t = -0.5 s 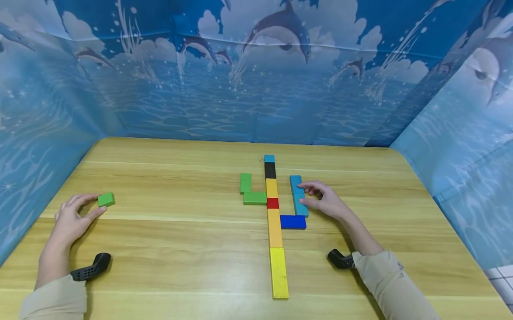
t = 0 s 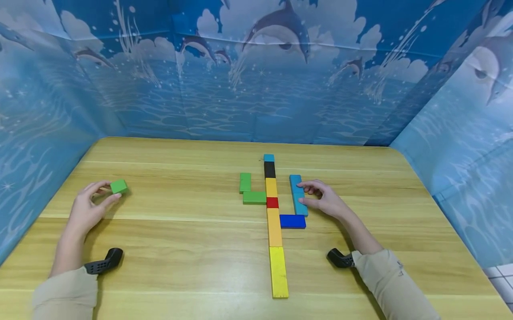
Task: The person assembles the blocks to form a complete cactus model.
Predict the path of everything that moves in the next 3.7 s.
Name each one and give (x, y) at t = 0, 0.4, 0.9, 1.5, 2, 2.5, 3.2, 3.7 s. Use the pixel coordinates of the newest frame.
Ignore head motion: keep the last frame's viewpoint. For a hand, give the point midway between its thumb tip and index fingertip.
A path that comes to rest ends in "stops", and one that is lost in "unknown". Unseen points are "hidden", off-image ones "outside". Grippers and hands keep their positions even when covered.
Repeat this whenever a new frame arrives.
small green cube block: (119, 187) (167, 171) (210, 167) (235, 165) (243, 166) (244, 166) stops
left hand: (125, 188) (172, 173) (215, 167) (241, 164) (248, 165) stops

